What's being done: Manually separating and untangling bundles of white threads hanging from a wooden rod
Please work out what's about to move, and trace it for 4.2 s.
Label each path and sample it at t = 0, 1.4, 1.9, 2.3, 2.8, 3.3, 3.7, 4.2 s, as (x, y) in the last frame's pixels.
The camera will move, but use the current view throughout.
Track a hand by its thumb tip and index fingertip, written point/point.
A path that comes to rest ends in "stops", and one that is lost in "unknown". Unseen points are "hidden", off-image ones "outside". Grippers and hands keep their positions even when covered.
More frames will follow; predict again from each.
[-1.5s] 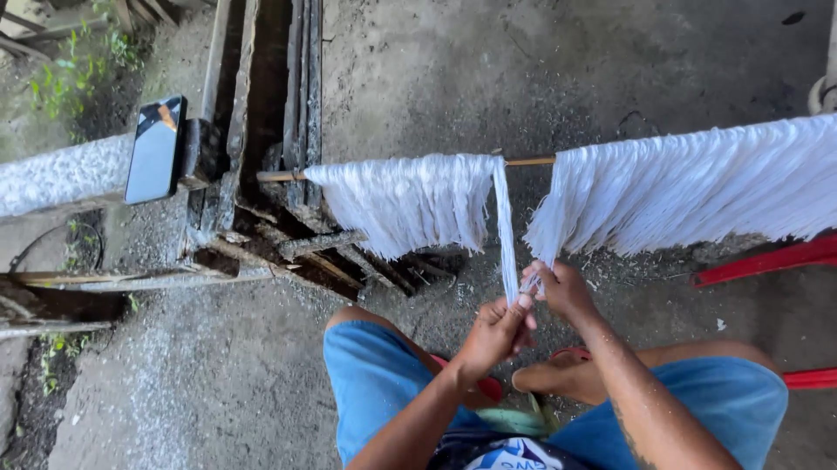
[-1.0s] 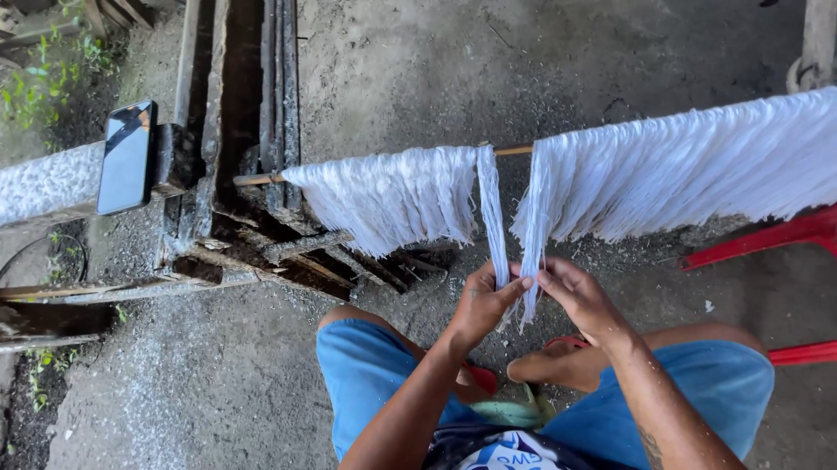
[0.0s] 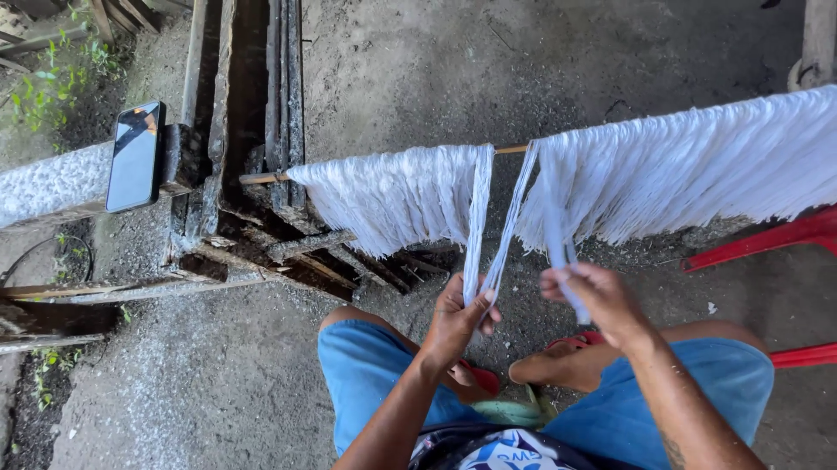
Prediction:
bundle of white threads: (555, 225) (531, 226) (532, 233) (531, 232) stops
thin bundle of white threads: (477, 225) (482, 189) stops
left hand: (493, 292)/(491, 288) (538, 282)/(535, 276) (531, 286)/(526, 288) (511, 270)/(509, 275) (498, 269)/(514, 273) (520, 286)/(517, 289) (498, 275)/(505, 276) (507, 299)/(508, 284)
right hand: (559, 271)/(547, 274) (552, 298)/(538, 286) (548, 270)/(545, 267) (552, 270)/(551, 271) (602, 263)/(592, 265) (513, 273)/(511, 269) (541, 265)/(529, 271) (523, 277)/(517, 269)

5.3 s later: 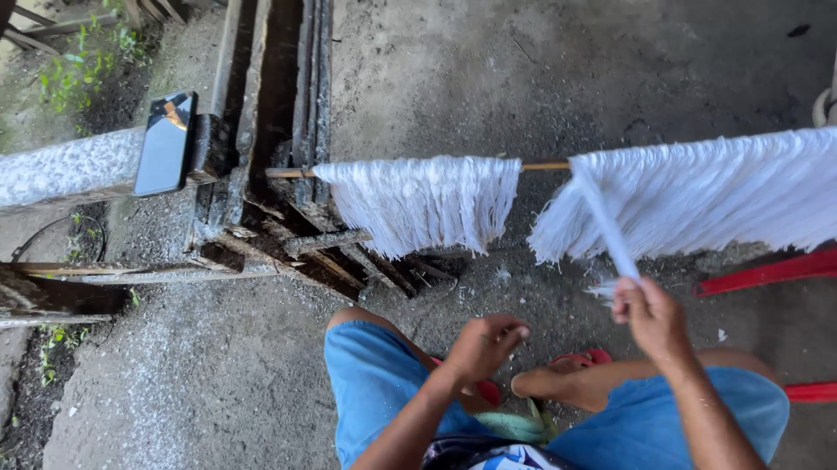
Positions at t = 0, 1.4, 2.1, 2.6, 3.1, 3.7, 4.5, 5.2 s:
bundle of white threads: (605, 228) (512, 236) (501, 245) (512, 248) (513, 233) (518, 229) (514, 237) (514, 228)
left hand: (527, 332)/(529, 331) (520, 279)/(519, 274) (485, 289)/(474, 295) (514, 308)/(506, 312) (519, 274)/(512, 282) (534, 256)/(526, 269) (521, 299)/(519, 303) (506, 294)/(511, 295)
right hand: (627, 290)/(616, 289) (524, 283)/(516, 284) (566, 282)/(562, 290) (537, 288)/(533, 291) (527, 293)/(528, 296) (529, 255)/(528, 265) (522, 281)/(524, 266) (540, 281)/(531, 271)

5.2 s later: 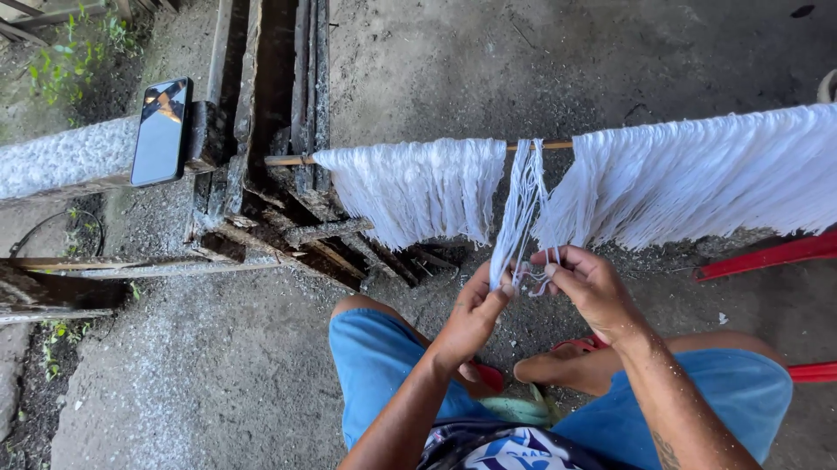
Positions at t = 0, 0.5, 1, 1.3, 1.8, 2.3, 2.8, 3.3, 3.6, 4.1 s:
left hand: (513, 282)/(517, 282) (514, 291)/(516, 283) (532, 321)/(532, 312) (537, 296)/(536, 297) (507, 301)/(515, 293) (532, 281)/(529, 284) (517, 275)/(518, 277) (527, 296)/(518, 304) (486, 257)/(490, 260) (495, 260)/(497, 259)
right hand: (546, 268)/(536, 259) (553, 272)/(548, 267) (532, 304)/(532, 289) (531, 310)/(535, 290) (547, 291)/(539, 288) (536, 296)/(530, 293) (547, 267)/(545, 270) (514, 253)/(511, 251) (520, 257)/(520, 257) (545, 250)/(538, 245)

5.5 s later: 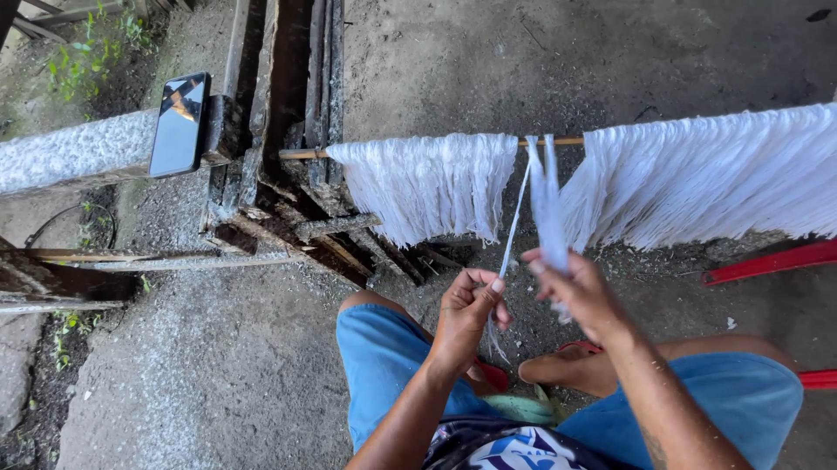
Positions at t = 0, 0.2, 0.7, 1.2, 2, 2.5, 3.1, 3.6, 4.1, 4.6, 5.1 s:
bundle of white threads: (549, 222) (545, 225) (593, 221) (581, 183) (551, 181) (561, 221) (569, 234) (566, 220) (566, 213) stops
left hand: (501, 283)/(500, 282) (508, 283)/(506, 287) (536, 337)/(533, 344) (498, 161)/(498, 130) (498, 162)/(488, 141) (499, 173)/(494, 144) (521, 241)/(539, 219) (558, 232)/(563, 227) (551, 240)/(551, 232) (571, 237)/(560, 239) (542, 230)/(541, 231)
right hand: (534, 264)/(529, 262) (522, 270)/(518, 269) (607, 261)/(594, 265) (529, 208)/(530, 189) (563, 150)/(557, 168) (532, 266)/(524, 286) (555, 309)/(543, 333) (590, 243)/(560, 237) (568, 223)/(576, 228) (574, 248)/(577, 250) (622, 231)/(611, 240)

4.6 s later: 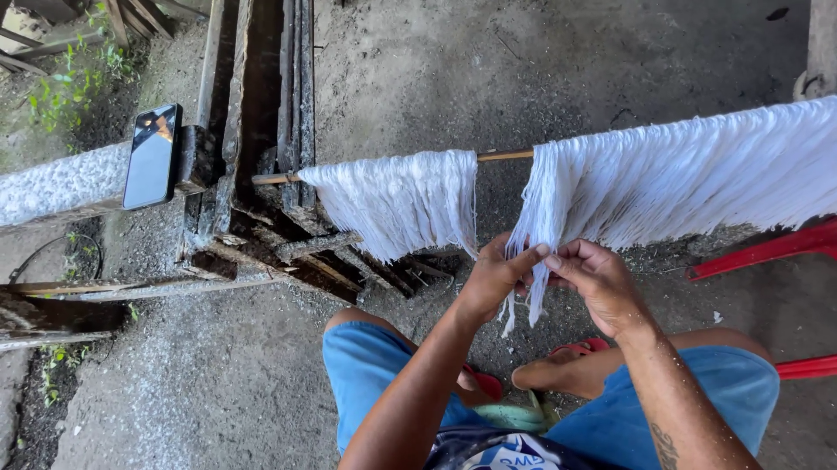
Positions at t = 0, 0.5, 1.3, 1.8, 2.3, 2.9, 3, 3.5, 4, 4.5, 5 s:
left hand: (546, 247)/(537, 249) (516, 243)/(518, 242) (499, 237)/(506, 243) (537, 275)/(529, 275) (481, 261)/(488, 263) (524, 273)/(526, 274) (521, 273)/(525, 274) (536, 286)/(528, 286) (534, 291)/(530, 289) (520, 289)/(518, 286) (504, 280)/(505, 278)
right hand: (550, 258)/(555, 259) (595, 239)/(585, 248) (575, 241)/(560, 249) (526, 279)/(527, 279) (580, 268)/(578, 265) (543, 305)/(542, 284) (537, 306)/(529, 281) (528, 299)/(533, 292) (526, 285)/(525, 275) (544, 281)/(543, 277) (553, 275)/(549, 275)

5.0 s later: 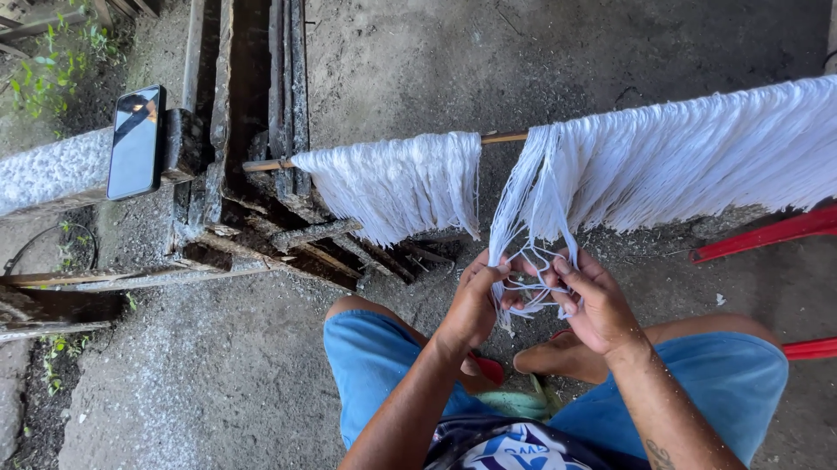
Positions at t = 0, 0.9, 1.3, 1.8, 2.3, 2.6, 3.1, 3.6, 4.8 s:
left hand: (509, 267)/(510, 266) (514, 254)/(528, 259) (507, 257)/(515, 271) (547, 242)/(534, 237) (531, 231)/(533, 245) (511, 243)/(511, 251) (518, 252)/(516, 257) (496, 236)/(495, 238) (510, 270)/(506, 270)
right hand: (560, 261)/(555, 261) (541, 267)/(534, 270) (534, 290)/(528, 301) (521, 290)/(524, 293) (554, 246)/(550, 248) (589, 242)/(589, 241) (584, 235)/(566, 229) (559, 234)/(552, 235) (560, 254)/(559, 250)

